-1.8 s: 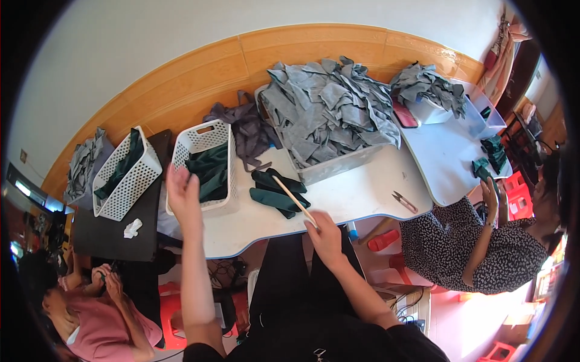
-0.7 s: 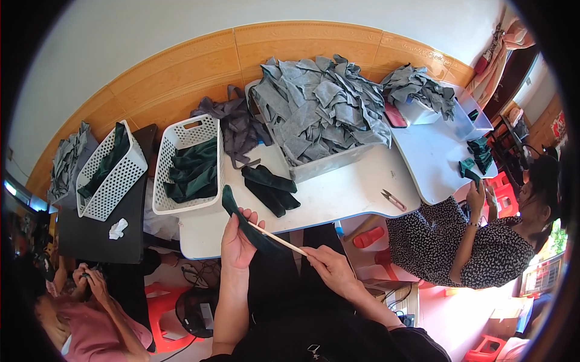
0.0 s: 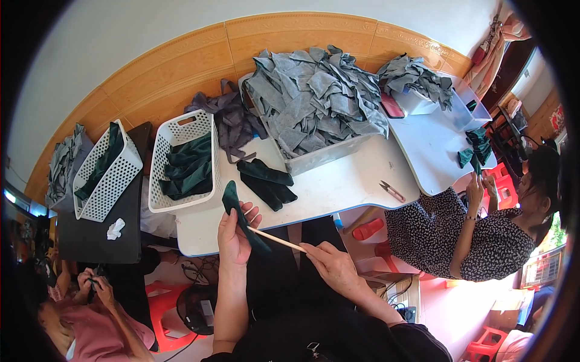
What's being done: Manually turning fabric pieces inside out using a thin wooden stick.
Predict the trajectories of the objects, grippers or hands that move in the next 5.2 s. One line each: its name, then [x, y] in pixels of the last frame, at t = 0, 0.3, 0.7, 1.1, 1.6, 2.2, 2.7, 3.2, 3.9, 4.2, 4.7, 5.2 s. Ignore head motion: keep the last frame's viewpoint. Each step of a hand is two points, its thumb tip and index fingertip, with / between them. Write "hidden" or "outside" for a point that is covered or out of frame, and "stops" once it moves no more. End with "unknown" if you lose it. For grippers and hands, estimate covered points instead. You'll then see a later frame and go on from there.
thin wooden stick: [278, 241] [283, 235] [284, 240] [279, 244] [281, 242] [276, 248] [272, 250] [273, 251] [266, 249] [267, 248] [265, 247] [263, 241]
dark green velvet fabric piece: [242, 222] [257, 222] [266, 232] [263, 237] [265, 233] [259, 242] [253, 242] [259, 244] [251, 241] [250, 239] [247, 239] [244, 233]
left hand: [231, 211]/[240, 205] [264, 223]/[264, 214] [254, 221]/[259, 209] [251, 219]/[255, 211] [250, 219]/[256, 211] [243, 218]/[248, 212] [237, 221]/[241, 210] [248, 224]/[252, 215] [233, 217]/[239, 209] [237, 217]/[242, 211] [231, 215]/[239, 210] [227, 213]/[235, 203]
right hand: [312, 256]/[306, 244] [308, 252]/[303, 240] [303, 253]/[296, 243] [298, 258]/[291, 249] [294, 259]/[285, 253] [291, 264]/[281, 258] [288, 266]/[277, 262] [287, 268]/[275, 263] [282, 266]/[270, 263] [281, 264]/[270, 259] [282, 266]/[270, 261] [279, 260]/[268, 255]

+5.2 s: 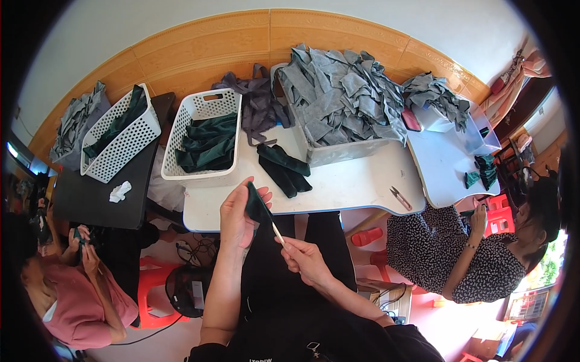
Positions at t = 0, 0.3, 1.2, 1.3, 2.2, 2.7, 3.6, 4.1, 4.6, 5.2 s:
thin wooden stick: [274, 225] [271, 230] [271, 229] [271, 228] [275, 228] [264, 237] [262, 243] [263, 242] stops
dark green velvet fabric piece: [259, 212] [257, 215] [256, 215] [257, 214] [264, 209] [245, 216] [246, 236] [244, 234] stops
left hand: [245, 189]/[253, 182] [242, 189]/[247, 184] [238, 187]/[249, 188] [242, 189]/[252, 191] [248, 197]/[247, 189] [234, 224]/[230, 219] [213, 218]/[204, 208] [238, 216]/[241, 209] [230, 212]/[235, 206] [222, 208]/[231, 202]
right hand: [286, 246]/[276, 240] [286, 251]/[275, 244] [287, 248]/[274, 242] [287, 248]/[274, 242] [294, 247]/[284, 241] [282, 250]/[272, 247] [275, 252]/[264, 247] stops

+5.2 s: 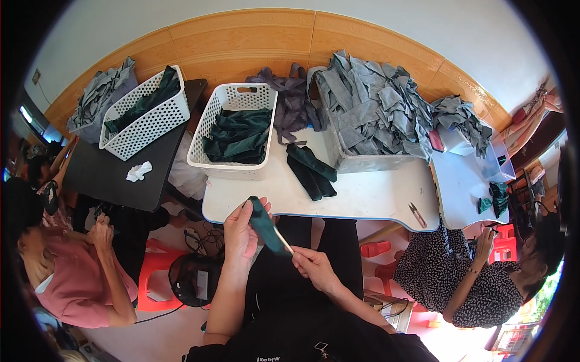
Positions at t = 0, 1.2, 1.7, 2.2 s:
dark green velvet fabric piece: [266, 228] [268, 226] [277, 225] [273, 220]
left hand: [247, 202]/[256, 198] [259, 200]/[261, 193] [266, 206]/[270, 201] [261, 193]/[265, 185]

